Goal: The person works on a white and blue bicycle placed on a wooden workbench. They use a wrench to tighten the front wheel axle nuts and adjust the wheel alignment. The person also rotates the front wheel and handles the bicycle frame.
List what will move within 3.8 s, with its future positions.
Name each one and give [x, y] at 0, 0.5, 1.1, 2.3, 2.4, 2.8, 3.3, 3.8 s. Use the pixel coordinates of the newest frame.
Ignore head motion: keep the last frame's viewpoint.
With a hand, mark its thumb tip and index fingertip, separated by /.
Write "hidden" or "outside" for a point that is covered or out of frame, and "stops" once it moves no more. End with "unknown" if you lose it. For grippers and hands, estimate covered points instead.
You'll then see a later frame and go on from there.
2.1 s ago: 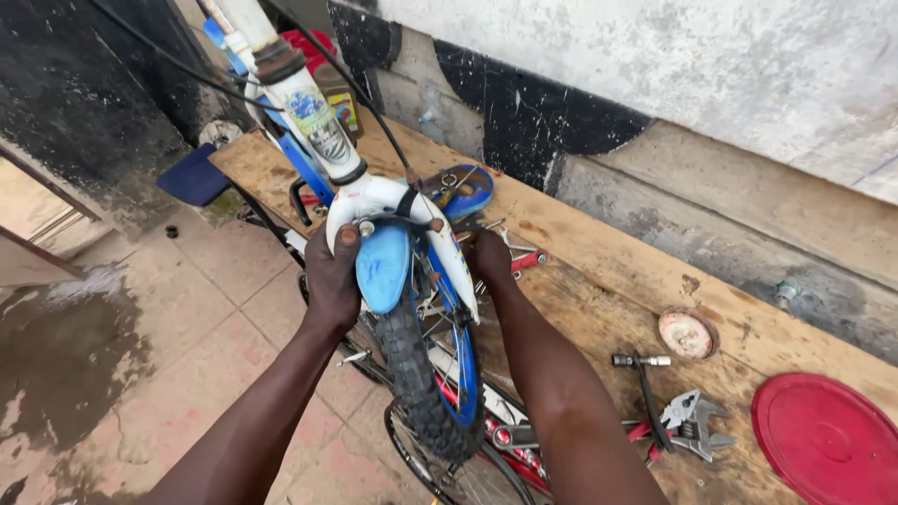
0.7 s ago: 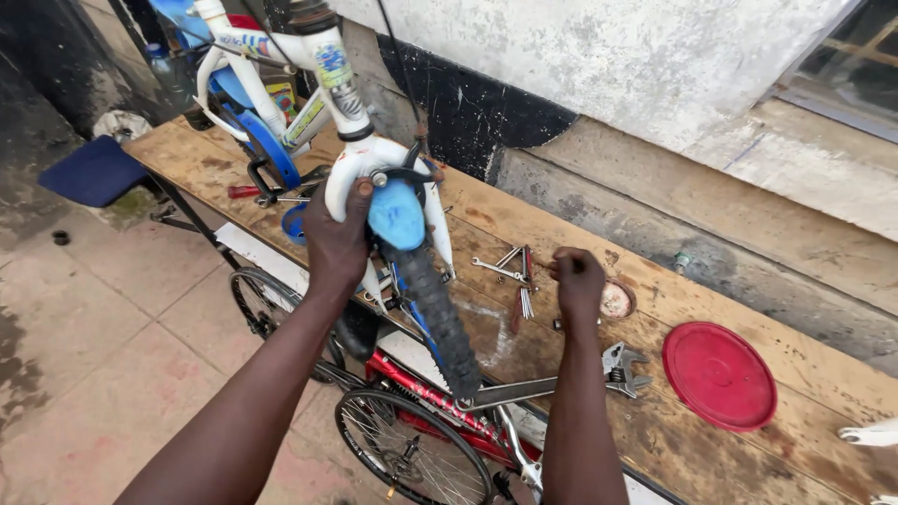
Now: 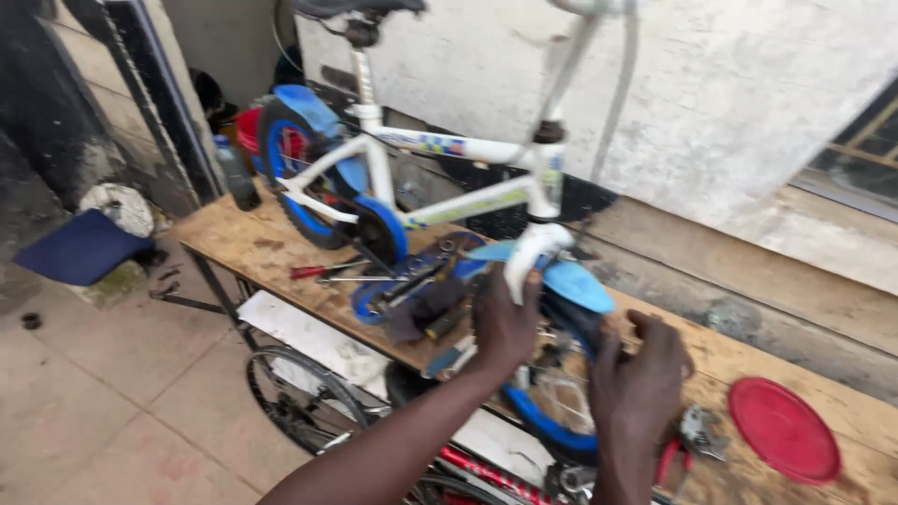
white and blue child's bicycle: [435, 210] [424, 206] [439, 218] [426, 231] [425, 229] [440, 234] [418, 222] [417, 222]
left hand: [531, 270]/[519, 267] [527, 275]/[528, 277] [460, 235]/[438, 204] [294, 228]/[308, 239] [298, 213]/[312, 229] [322, 203]/[326, 202] [323, 196]/[327, 200] [259, 199]/[282, 200]
right hand: [611, 322]/[627, 314] [532, 398]/[527, 395] [497, 358]/[513, 350] [494, 351]/[509, 352] [494, 350]/[511, 350] [438, 337]/[453, 332] [479, 198]/[489, 182] [576, 194]/[522, 199]

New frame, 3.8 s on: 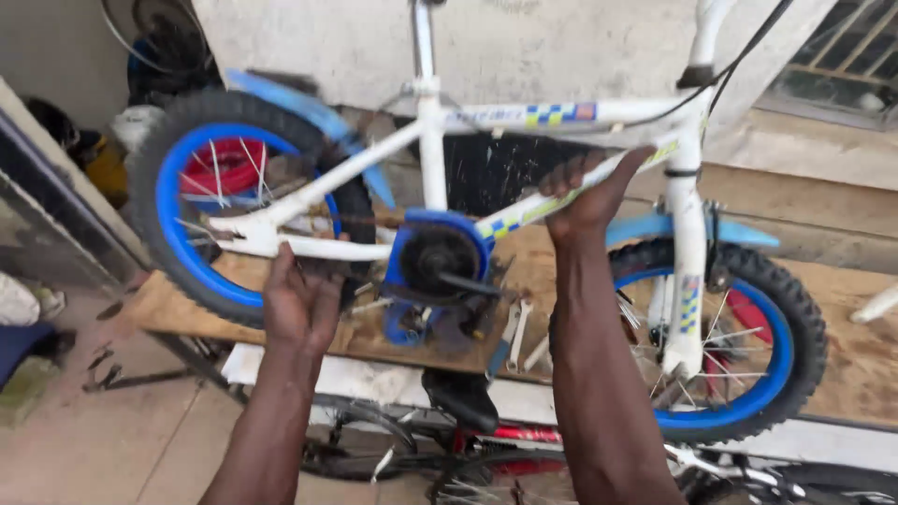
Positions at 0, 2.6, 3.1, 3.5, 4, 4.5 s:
white and blue child's bicycle: [484, 227] [478, 162] [504, 155] [487, 152] [493, 152] [479, 158]
left hand: [282, 249]/[305, 242] outside outside outside/[296, 22] outside [322, 147]/[319, 130]
right hand: [652, 161]/[587, 177] [560, 187]/[552, 182] [598, 187]/[584, 194] [586, 170]/[572, 178] stops

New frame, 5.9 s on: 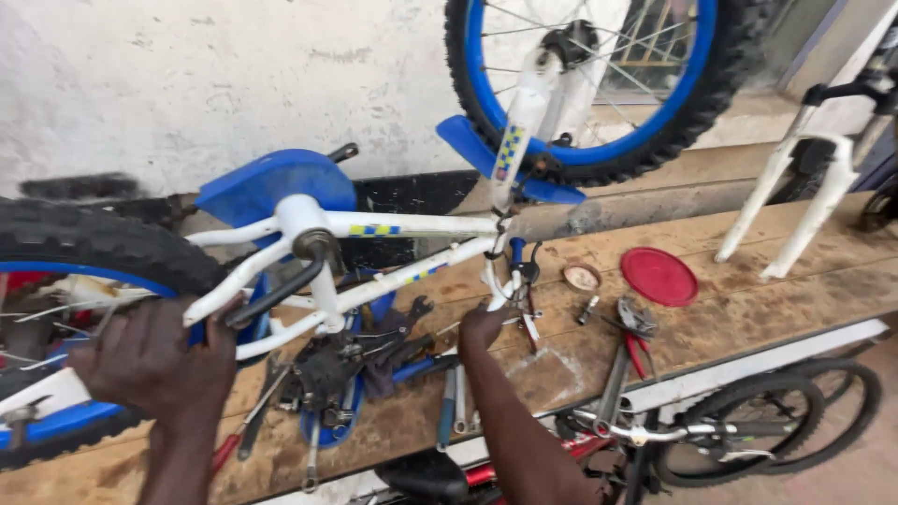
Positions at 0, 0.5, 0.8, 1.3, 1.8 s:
white and blue child's bicycle: [368, 229] [480, 205] [487, 224] [476, 220] [466, 216]
left hand: [219, 287]/[193, 321] [364, 238]/[330, 256] [388, 246]/[359, 266] [388, 330]/[360, 310] [409, 504]/[407, 499]
right hand: [472, 340]/[483, 316] [589, 281]/[588, 280] [594, 295]/[593, 301] [587, 331]/[583, 335] [517, 330]/[526, 329]

